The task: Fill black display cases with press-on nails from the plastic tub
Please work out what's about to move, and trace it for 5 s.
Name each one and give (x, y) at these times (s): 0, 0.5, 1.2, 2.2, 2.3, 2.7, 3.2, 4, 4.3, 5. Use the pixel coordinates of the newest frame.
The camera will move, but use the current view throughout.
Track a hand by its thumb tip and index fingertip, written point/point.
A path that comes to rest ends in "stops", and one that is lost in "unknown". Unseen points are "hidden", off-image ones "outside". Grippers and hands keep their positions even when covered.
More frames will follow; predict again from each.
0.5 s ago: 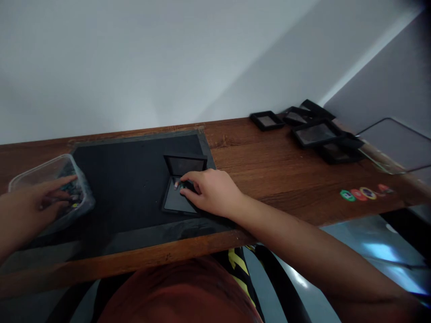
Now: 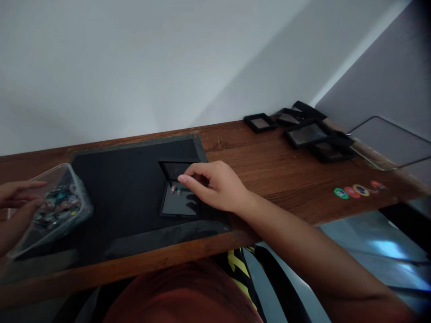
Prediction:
dark green press-on nail: hidden hidden (167, 194) (174, 207) (174, 207) (175, 209) (183, 194) stops
silver glitter press-on nail: hidden (152, 213) (152, 213) (152, 213) (152, 213) (152, 213) (152, 213) (152, 213) (150, 218) (148, 227)
right hand: (178, 179)/(185, 185) (175, 197)/(182, 189) (175, 206)/(171, 191) (175, 222)/(173, 204) (176, 223)/(173, 204) (176, 223)/(174, 206) (183, 200)/(187, 192) (185, 198)/(187, 189) (195, 160)/(192, 180) (216, 149)/(199, 173)

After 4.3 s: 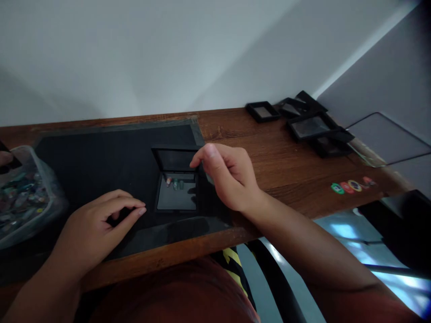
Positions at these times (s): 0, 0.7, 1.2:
silver glitter press-on nail: (141, 214) (138, 224) (140, 223)
left hand: (144, 210)/(144, 208) (133, 228)/(132, 222) (134, 228)/(140, 214)
right hand: (201, 147)/(193, 172) (233, 133)/(202, 164) (187, 172)/(191, 176)

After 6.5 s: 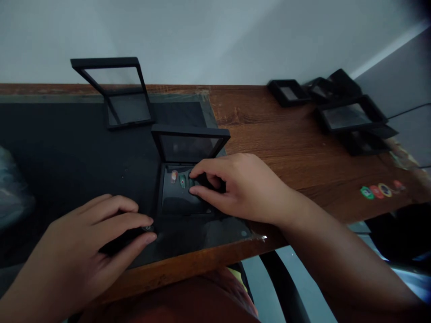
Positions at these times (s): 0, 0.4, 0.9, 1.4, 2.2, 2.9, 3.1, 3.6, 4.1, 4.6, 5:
silver glitter press-on nail: (148, 228) (147, 226) (145, 222) (142, 214) (185, 234) (187, 239) (184, 241) (189, 238) (186, 244) (185, 238) (184, 234)
left hand: (146, 232)/(151, 222) (146, 232)/(147, 226) (137, 232)/(141, 231) (132, 214)/(141, 232) (164, 233)/(184, 230) (168, 244)/(191, 237) (169, 243)/(192, 237) (169, 243)/(193, 236) (174, 248)/(196, 245) (177, 241)/(189, 242) (173, 241)/(186, 241)
right hand: (195, 188)/(193, 178) (193, 191)/(192, 179) (188, 219)/(182, 211) (197, 236)/(185, 216) (204, 247)/(176, 240) (204, 241)/(187, 247) (205, 238)/(189, 247) (206, 234)/(190, 242) (207, 243)/(173, 238) (206, 244)/(166, 237) (204, 245)/(172, 225)

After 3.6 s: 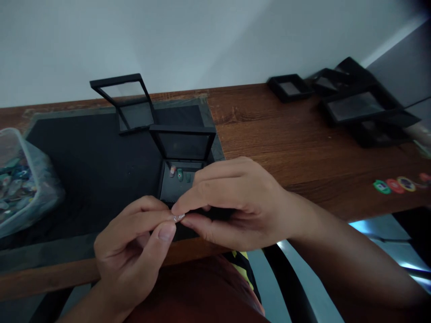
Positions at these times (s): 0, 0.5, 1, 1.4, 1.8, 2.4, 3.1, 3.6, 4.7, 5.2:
silver glitter press-on nail: (178, 218) (175, 222) (175, 217) (174, 214) (176, 222) (179, 230) (178, 222) (177, 217) (194, 177) (191, 177)
left hand: (164, 223)/(180, 214) (168, 228)/(183, 221) (171, 222)/(178, 221) (167, 221)/(176, 220) (176, 224)/(183, 215) (166, 232)/(176, 227) (171, 221)/(178, 223) (172, 224)/(181, 233) (145, 255)/(134, 258) outside
right hand: (189, 212)/(177, 218) (186, 216)/(163, 213) (187, 218)/(156, 212) (185, 218)/(161, 203) (189, 215)/(158, 226) (184, 226)/(169, 212) (191, 214)/(167, 215) (186, 221)/(171, 219) (196, 181)/(195, 175) (195, 177)/(195, 169)

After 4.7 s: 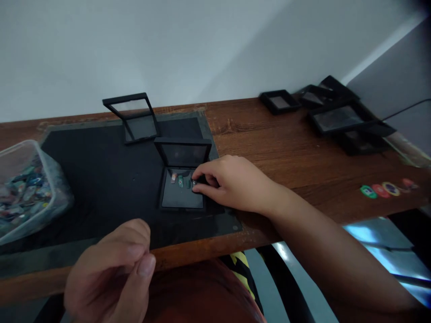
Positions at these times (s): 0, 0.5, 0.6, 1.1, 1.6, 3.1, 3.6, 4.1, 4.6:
pink and white press-on nail: hidden hidden hidden hidden (25, 188) outside (173, 203) (187, 191) (202, 181)
left hand: (151, 254)/(144, 251) (11, 191)/(9, 182) (38, 189)/(33, 179) (51, 190)/(54, 185) (28, 184)/(30, 184) outside (174, 198)/(171, 218) (183, 192)/(184, 205) (170, 184)/(167, 175)
right hand: (196, 188)/(195, 182) (195, 184)/(195, 177) (196, 183)/(195, 178) (196, 186)/(193, 178) (195, 187)/(194, 177) (197, 188)/(192, 178) (187, 220)/(175, 178) (189, 203)/(179, 185) (204, 191)/(202, 181)

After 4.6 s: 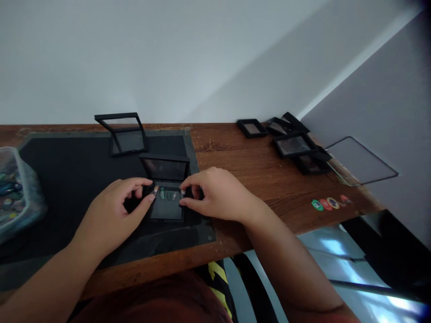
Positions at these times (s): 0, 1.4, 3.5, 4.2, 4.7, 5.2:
purple patterned press-on nail: hidden hidden hidden hidden (150, 200) (167, 207)
right hand: (183, 202)/(182, 192) (183, 197)/(182, 184) (183, 205)/(179, 184) (188, 200)/(180, 184) (178, 205)/(172, 191) (172, 213)/(158, 209)

